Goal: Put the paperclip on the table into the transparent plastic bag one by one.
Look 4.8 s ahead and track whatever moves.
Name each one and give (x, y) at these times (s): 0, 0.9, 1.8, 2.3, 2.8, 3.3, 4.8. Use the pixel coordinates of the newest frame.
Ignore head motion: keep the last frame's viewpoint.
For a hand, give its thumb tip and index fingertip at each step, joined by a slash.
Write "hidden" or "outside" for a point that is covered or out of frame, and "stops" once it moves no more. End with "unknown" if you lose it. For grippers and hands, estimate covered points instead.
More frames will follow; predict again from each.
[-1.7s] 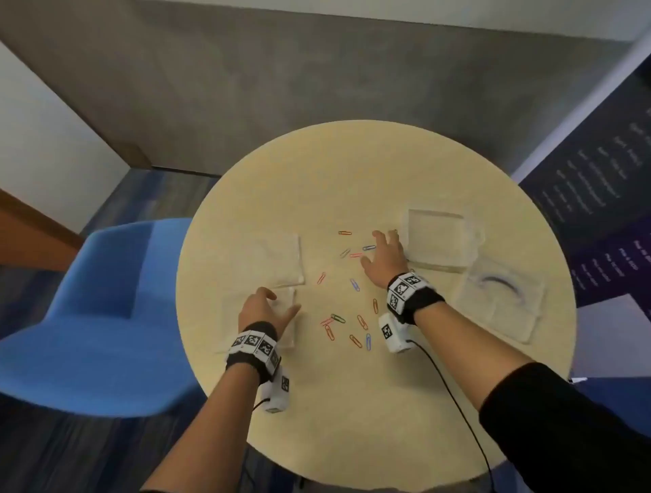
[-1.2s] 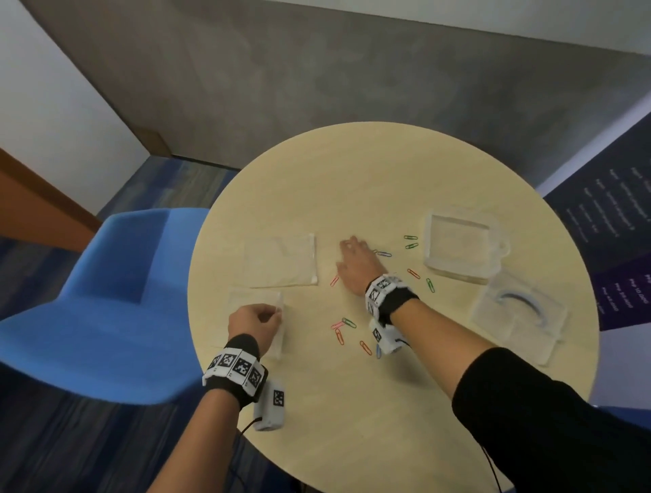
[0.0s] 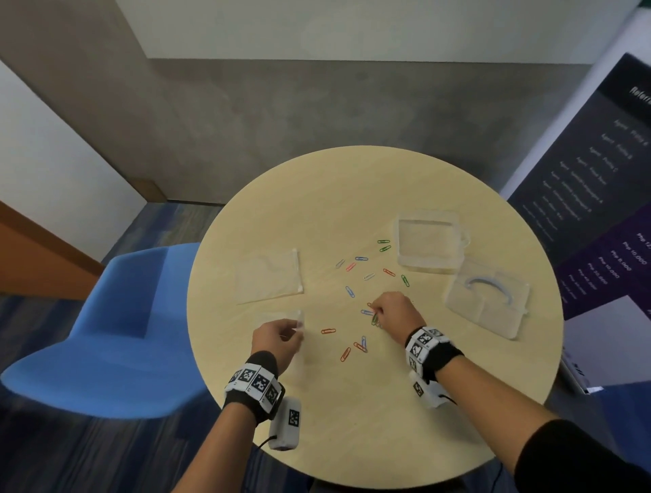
transparent plastic bag: (280, 333) (310, 338) (322, 322) (279, 314) (284, 324) (299, 338) (317, 338)
left hand: (300, 333)/(301, 326) (317, 324)/(319, 316) (324, 310)/(327, 301) (274, 295)/(276, 286) (285, 311)/(290, 301) (302, 324)/(307, 314) (312, 324)/(314, 315)
right hand: (381, 309)/(374, 309) (367, 304)/(365, 293) (335, 317)/(330, 315) (359, 260)/(363, 243) (337, 287)/(334, 272) (370, 322)/(362, 323) (321, 329)/(315, 319)

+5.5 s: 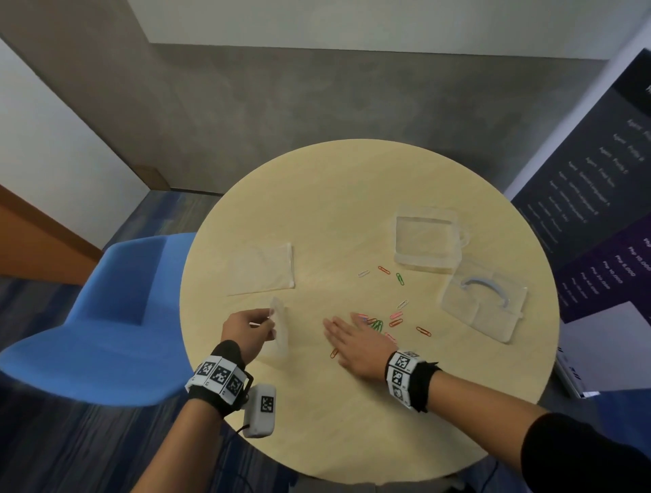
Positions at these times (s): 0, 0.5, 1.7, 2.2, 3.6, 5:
transparent plastic bag: (273, 335) (297, 338) (313, 329) (291, 325) (311, 333) (299, 337)
left hand: (267, 323)/(272, 314) (297, 323)/(302, 313) (313, 309)/(316, 302) (285, 312)/(291, 301) (314, 319)/(318, 309) (296, 324)/(301, 314)
right hand: (339, 353)/(326, 326) (392, 351)/(380, 340) (326, 320)/(318, 312) (377, 288)/(388, 271) (335, 323)/(332, 314) (388, 349)/(369, 334)

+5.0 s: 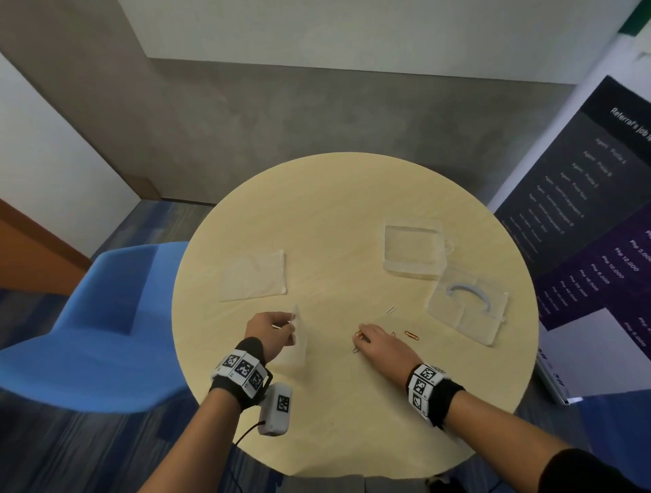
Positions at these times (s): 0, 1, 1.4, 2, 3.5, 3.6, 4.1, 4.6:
transparent plastic bag: (291, 342) (315, 343) (319, 339) (314, 343) (326, 337) (326, 338) (303, 338) (313, 348)
left hand: (288, 328)/(293, 318) (315, 324)/(318, 317) (315, 325)/(318, 316) (310, 331)/(313, 321) (323, 318)/(327, 311) (320, 319)/(325, 312) (299, 324)/(303, 316) (312, 333)/(320, 327)
right hand: (378, 353)/(360, 339) (335, 319)/(333, 313) (356, 316)/(340, 312) (384, 351)/(377, 347) (335, 330)/(331, 317) (333, 332)/(328, 319) (358, 336)/(362, 309) (386, 365)/(383, 333)

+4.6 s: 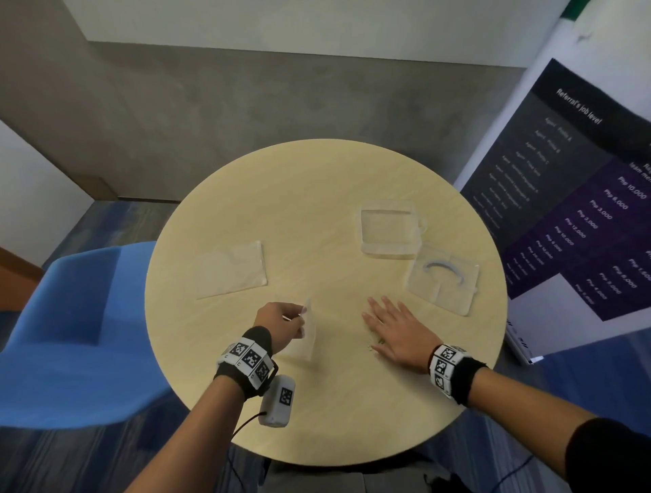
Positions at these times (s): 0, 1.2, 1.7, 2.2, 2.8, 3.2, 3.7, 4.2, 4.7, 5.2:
transparent plastic bag: (300, 335) (304, 329) (306, 336) (308, 340) (324, 344) (336, 340) (327, 340) (316, 345) (307, 340) (316, 326)
orange paperclip: (399, 317) (399, 317) (399, 317) (399, 317) (399, 317) (399, 317) (399, 317) (399, 317) (381, 324) (325, 316)
left hand: (298, 320)/(305, 313) (301, 315)/(308, 307) (310, 323)/(319, 315) (314, 328)/(323, 320) (328, 330)/(334, 322) (332, 327)/(337, 320) (325, 330)/(330, 323) (316, 337)/(321, 327) (305, 331)/(310, 322) (314, 313)/(317, 304)
right hand: (372, 344)/(367, 314) (415, 379)/(392, 364) (388, 351)/(371, 342) (395, 366)/(384, 366) (346, 325)/(347, 321) (353, 339)/(345, 329) (429, 435)/(435, 416) (382, 362)/(390, 342) (378, 326)/(380, 326) (325, 319)/(326, 317)

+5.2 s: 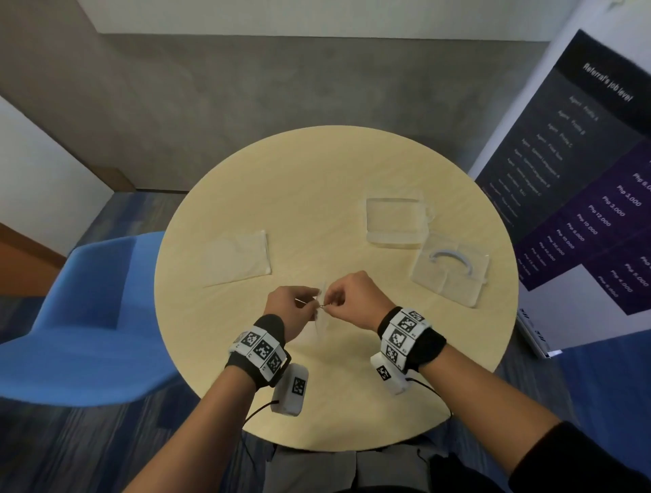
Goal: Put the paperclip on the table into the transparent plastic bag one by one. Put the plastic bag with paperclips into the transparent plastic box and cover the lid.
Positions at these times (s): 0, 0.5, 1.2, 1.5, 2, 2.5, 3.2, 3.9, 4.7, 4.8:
transparent plastic bag: (317, 315) (307, 299) (305, 295) (307, 294) (310, 290) (315, 295) (305, 307) (270, 313) stops
transparent plastic bag: (236, 257) (236, 257) (236, 257) (236, 257) (236, 257) (236, 257) (236, 257) (228, 270) (358, 254) (365, 274)
transparent plastic box: (396, 221) (396, 221) (396, 221) (396, 221) (396, 221) (396, 221) (396, 221) (380, 230) (367, 310) (367, 310)
orange paperclip: (321, 305) (327, 329) (334, 340) (317, 274) hidden hidden hidden hidden hidden hidden
left hand: (314, 302)/(317, 293) (298, 288)/(314, 283) (296, 284)/(305, 278) (308, 283)/(313, 278) (302, 282)/(314, 279) (321, 270)/(324, 272) (269, 273)/(270, 279) (217, 291)/(214, 294) (321, 259)/(326, 261) (326, 268)/(334, 264)
right hand: (324, 308)/(325, 306) (324, 282)/(323, 276) (339, 339)/(342, 339) (319, 277)/(321, 277) (330, 283)/(324, 270) (322, 273)/(321, 281) (320, 276)/(317, 285) (367, 248)/(363, 247) (373, 262)/(374, 223) (379, 272)/(375, 259)

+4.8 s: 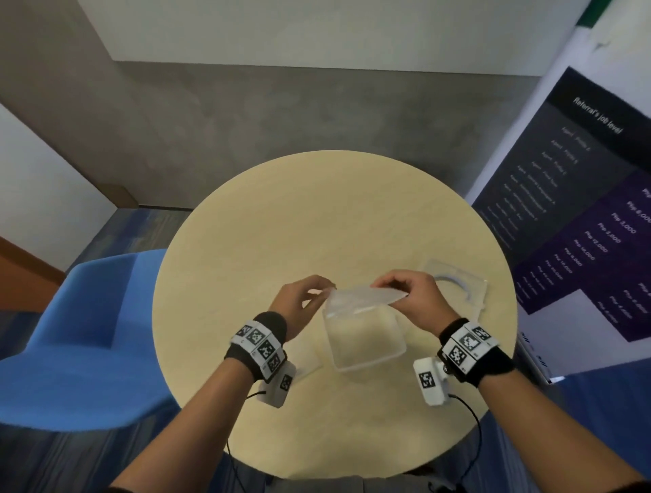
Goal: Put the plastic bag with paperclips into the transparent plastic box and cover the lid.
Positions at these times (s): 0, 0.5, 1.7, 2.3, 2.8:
transparent plastic bag: (363, 299) (364, 337) (361, 344) stops
transparent lid with handle: (457, 288) (457, 288) (407, 277) (358, 333) (361, 326)
left hand: (325, 293)/(333, 289) (352, 339)/(347, 343) (350, 276)/(358, 266) (329, 338)/(317, 323) (326, 320)/(323, 324)
right hand: (378, 298)/(374, 285) (380, 339)/(395, 341) (408, 320)/(412, 258) (375, 373)/(358, 299) (390, 322)/(398, 319)

